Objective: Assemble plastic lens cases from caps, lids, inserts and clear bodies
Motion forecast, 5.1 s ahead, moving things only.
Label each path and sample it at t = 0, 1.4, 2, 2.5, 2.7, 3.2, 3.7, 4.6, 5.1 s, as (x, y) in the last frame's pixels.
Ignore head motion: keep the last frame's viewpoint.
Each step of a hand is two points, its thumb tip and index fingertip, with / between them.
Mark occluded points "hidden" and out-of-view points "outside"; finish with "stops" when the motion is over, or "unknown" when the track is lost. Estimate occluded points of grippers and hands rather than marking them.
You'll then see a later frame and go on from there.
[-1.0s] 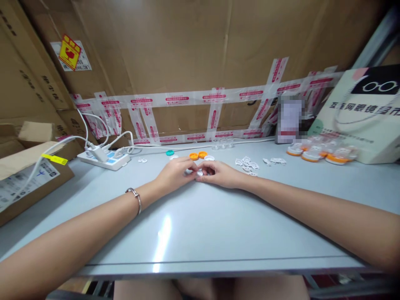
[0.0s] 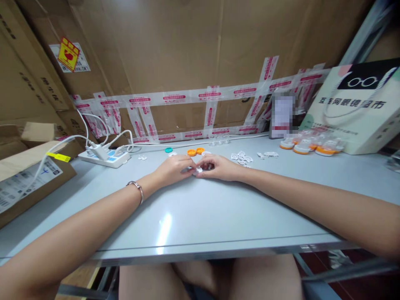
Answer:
small white gear: hidden hidden hidden (162, 172) (162, 172) (163, 173) (185, 171) (194, 177) hidden
left hand: (195, 169)/(195, 172) (196, 176)/(199, 176) (185, 169)/(188, 170) (156, 173)/(161, 170) (162, 173)/(164, 172) (161, 172)/(163, 174) (182, 169)/(182, 172) (191, 181)/(195, 184) (159, 177)/(161, 177)
right hand: (196, 176)/(193, 171) (202, 179)/(200, 174) (202, 179)/(202, 180) (198, 181)/(193, 171) stops

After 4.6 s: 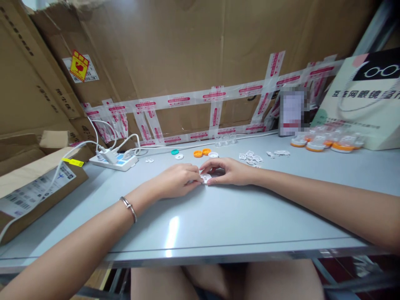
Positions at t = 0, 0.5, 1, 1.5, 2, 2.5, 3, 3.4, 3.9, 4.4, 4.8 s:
white round lid: (206, 178) (205, 179) (205, 179) (205, 179) (207, 179) (205, 179) (205, 180) (206, 178) (207, 175) (205, 160) (207, 158)
small white gear: hidden (170, 178) (172, 179) (199, 162) (209, 172) (208, 176) (209, 177) hidden hidden hidden hidden
left hand: (199, 183)/(204, 185) (167, 179)/(169, 179) (171, 181)/(171, 180) (194, 164)/(195, 165) (208, 180)/(204, 172) (209, 183)/(206, 178) (209, 184)/(206, 178) (195, 160)/(192, 157) (202, 155)/(197, 154) (198, 159)/(203, 146) (198, 161)/(203, 147)
right hand: (207, 184)/(200, 173) (207, 185)/(200, 174) (206, 176)/(201, 170) (204, 168)/(199, 164) (211, 172)/(209, 174) (212, 178)/(209, 181) (214, 181)/(212, 182) (211, 183)/(206, 174) (208, 182)/(204, 173) (204, 168)/(197, 157) (204, 164)/(199, 154)

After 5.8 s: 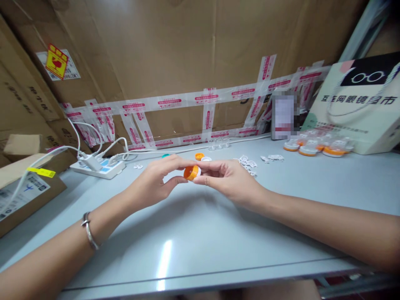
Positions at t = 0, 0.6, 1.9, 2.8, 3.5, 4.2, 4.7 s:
white round lid: (198, 172) (197, 181) (193, 185) (192, 191) stops
orange cap: (191, 172) (190, 180) (191, 180) (191, 187) stops
white lens holder insert: hidden hidden hidden (224, 145) (196, 158) (199, 162) (203, 159)
white perforated basket clip: hidden hidden hidden hidden (234, 150) (216, 144) (206, 154)
left hand: (186, 177)/(200, 167) (188, 184)/(199, 179) (197, 188)/(197, 170) (198, 173)/(205, 160) (193, 163)/(191, 160) (197, 167)/(194, 162) (203, 170)/(198, 162)
right hand: (194, 180)/(184, 169) (194, 188)/(191, 169) unknown

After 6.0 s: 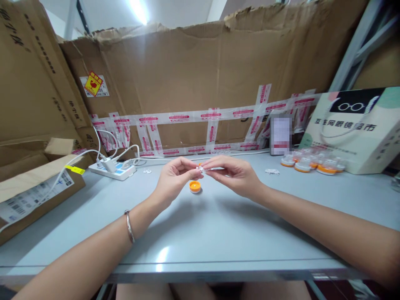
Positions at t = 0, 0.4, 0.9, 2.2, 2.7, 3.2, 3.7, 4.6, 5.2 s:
white lens holder insert: (199, 169) (201, 170) (202, 170) (206, 173) (209, 174) (207, 173) stops
white perforated basket clip: (202, 168) (202, 170) (203, 170) (208, 173) (212, 176) (209, 175) hidden hidden hidden
white perforated basket clip: hidden hidden hidden (241, 172) (225, 157) (208, 167) (204, 169) (204, 170) (206, 172)
left hand: (203, 171)/(196, 169) (202, 172)/(198, 171) (206, 173)/(199, 173) (202, 176)/(202, 178) (205, 179)/(204, 181) (206, 177)/(205, 178) (203, 173)/(198, 176) stops
right hand: (209, 175)/(205, 170) (210, 176)/(204, 174) (212, 175)/(204, 175) (239, 171)/(242, 170) (222, 156)/(228, 156) (211, 171)/(213, 167) (210, 177)/(209, 171) (212, 179)/(206, 176) (214, 182)/(208, 182)

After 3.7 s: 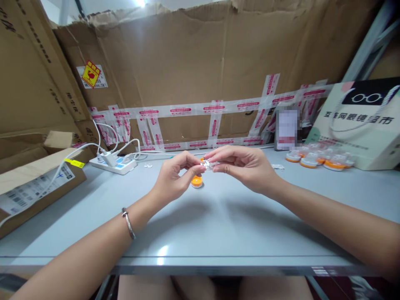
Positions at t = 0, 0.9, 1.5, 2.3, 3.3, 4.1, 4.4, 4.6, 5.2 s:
orange cap: (197, 181) (197, 181) (197, 181) (197, 181) (201, 182) (201, 183) (201, 183) (201, 183) (200, 172)
white lens holder insert: (206, 165) (205, 165) (207, 167) (209, 157) (201, 176) (200, 176) (202, 176) (202, 176) (202, 165)
clear plastic case body: hidden hidden hidden hidden (231, 152) (231, 152) (231, 152) (231, 152) (220, 141)
left hand: (205, 166)/(200, 170) (203, 165)/(198, 170) (205, 165)/(199, 171) (198, 158)/(196, 166) (206, 187)/(200, 186) (207, 189)/(200, 186) (206, 188)/(201, 187) (206, 189)/(202, 186) (208, 180)/(208, 171)
right hand: (213, 170)/(212, 164) (215, 173)/(209, 169) (217, 176)/(211, 176) (215, 162)/(211, 157) (202, 178)/(200, 180) (200, 180)/(201, 181) (225, 143)/(224, 142) (232, 148)/(234, 140) (223, 137)/(228, 131)

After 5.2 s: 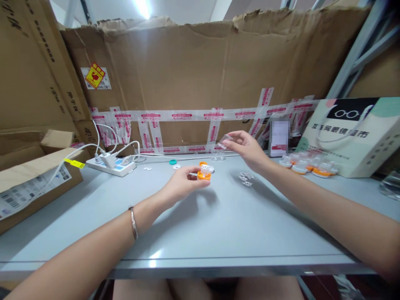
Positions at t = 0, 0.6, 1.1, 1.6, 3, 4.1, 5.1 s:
orange cap: (204, 176) (214, 169) (215, 168) (211, 170) (211, 175) (204, 171) (209, 172)
white lens holder insert: (204, 169) (215, 159) (215, 159) (212, 161) (212, 169) (205, 165) (210, 165)
clear plastic case body: (221, 147) (217, 153) (215, 157) (212, 160) (212, 166) (205, 163) (209, 164)
left hand: (210, 183)/(209, 175) (219, 173)/(216, 165) (219, 172)/(210, 165) (218, 174)/(208, 169) (218, 178)/(205, 174) (211, 174)/(200, 167) (214, 176)/(212, 169)
right hand: (224, 143)/(228, 137) (221, 156)/(217, 145) (220, 163)/(215, 150) (215, 167)/(213, 156) (212, 165)/(222, 165) (213, 162)/(214, 163) (211, 162)/(207, 159)

